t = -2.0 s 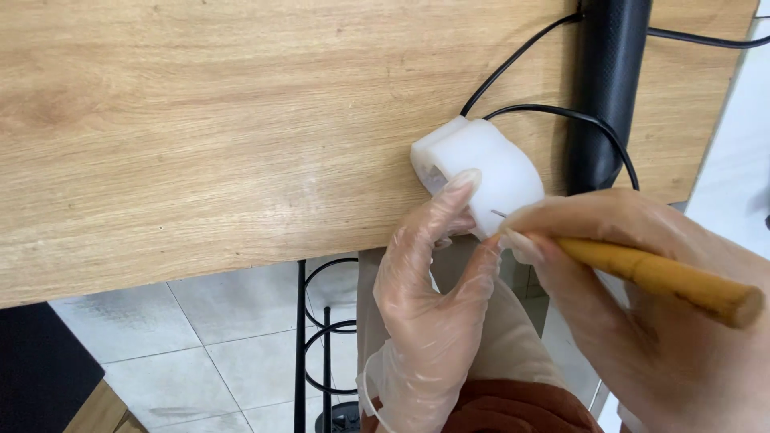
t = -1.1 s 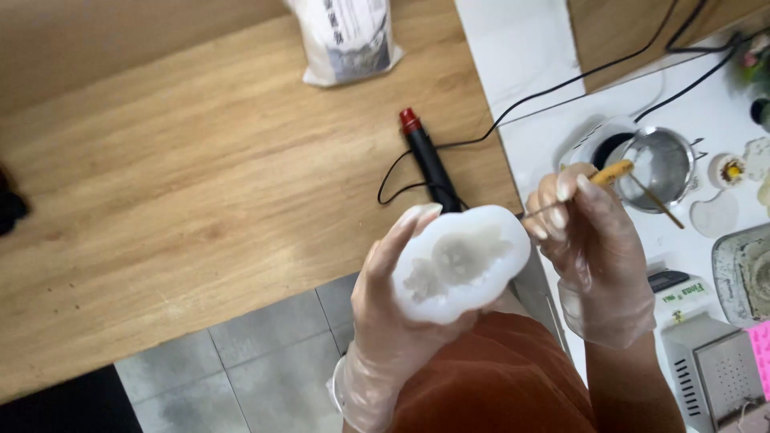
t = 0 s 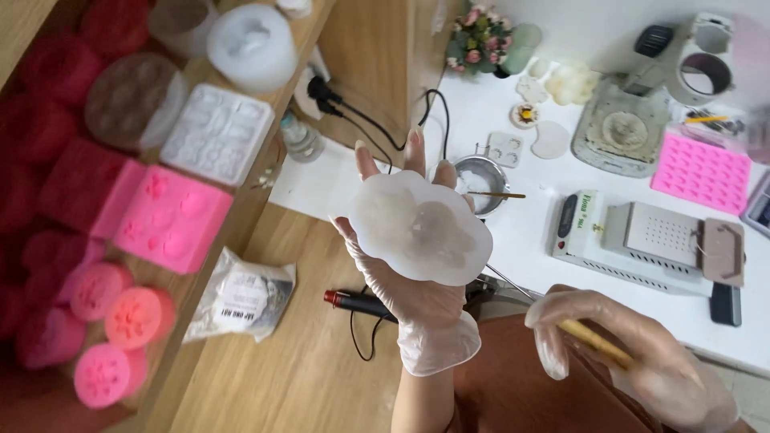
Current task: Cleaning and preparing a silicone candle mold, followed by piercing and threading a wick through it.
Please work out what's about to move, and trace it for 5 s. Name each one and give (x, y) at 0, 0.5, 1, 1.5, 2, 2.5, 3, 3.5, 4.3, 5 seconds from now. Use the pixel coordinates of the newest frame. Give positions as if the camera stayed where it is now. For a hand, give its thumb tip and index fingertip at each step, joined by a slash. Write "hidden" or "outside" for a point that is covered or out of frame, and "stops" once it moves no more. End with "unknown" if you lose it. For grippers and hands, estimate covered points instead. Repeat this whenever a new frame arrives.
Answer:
translucent white silicone mold: (421, 227) (547, 191) outside outside outside outside outside outside outside outside
wooden-handled awl: (570, 327) (634, 313) outside outside outside outside outside outside outside outside
left hand: (336, 221)/(361, 152) (482, 144)/(532, 84) outside outside outside outside outside unknown
right hand: (620, 335)/(545, 319) (615, 316)/(634, 300) outside outside outside outside outside unknown

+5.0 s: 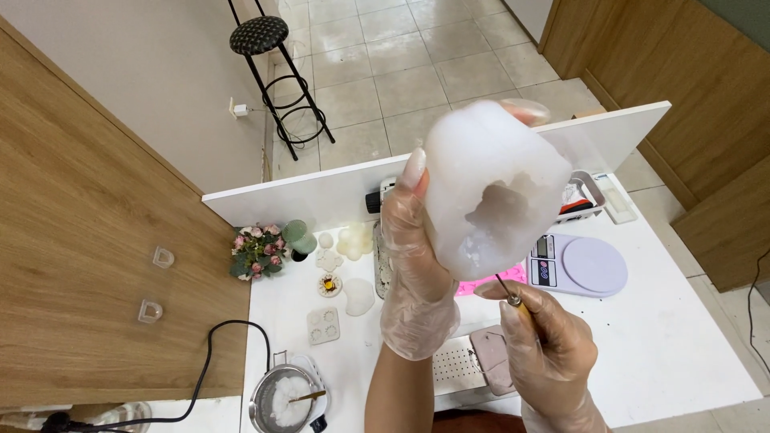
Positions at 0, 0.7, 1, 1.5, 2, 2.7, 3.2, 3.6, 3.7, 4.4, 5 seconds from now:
translucent white silicone mold: (493, 189) (508, 214) (517, 224) (513, 230) (460, 229) (462, 223) (458, 224) (454, 218) (453, 221) (459, 221) (494, 244)
wooden-handled awl: (519, 307) (525, 328) (527, 336) (528, 340) (523, 344) (527, 343) (526, 344) (528, 342) (528, 344) (530, 341) (539, 361)
left hand: (356, 213)/(356, 204) (361, 225)/(368, 211) (399, 213)/(412, 189) (407, 227)/(432, 194) (356, 228)/(391, 193) (358, 226)/(382, 188) (356, 227)/(385, 206) (374, 227)/(370, 195) (376, 231)/(371, 200) (380, 219)/(396, 191) (383, 223)/(425, 196)
right hand: (506, 309)/(506, 283) (514, 326)/(513, 301) (516, 338)/(522, 312) (513, 342)/(526, 311) (505, 336)/(514, 320) (508, 336)/(520, 322) (508, 336)/(519, 325) (511, 333)/(523, 326) (510, 334)/(521, 325) (512, 336)/(527, 326) (519, 355)/(542, 330)

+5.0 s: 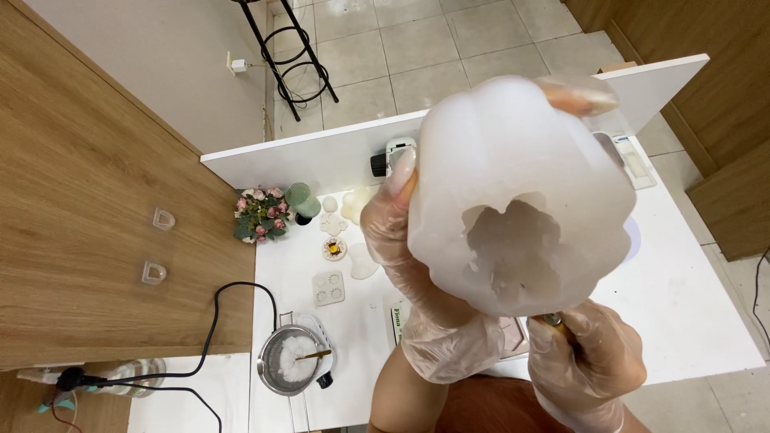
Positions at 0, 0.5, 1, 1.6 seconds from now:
translucent white silicone mold: (519, 198) (533, 202) (504, 210) (458, 237)
wooden-handled awl: (557, 324) (554, 316) (552, 311) (547, 291)
left hand: (392, 174)/(441, 144) (369, 164)/(418, 139) (394, 158)/(417, 150) (374, 214)/(421, 196)
right hand: (535, 318)/(561, 292) (532, 310)/(542, 297) (528, 299)/(536, 283) (531, 296)/(526, 276)

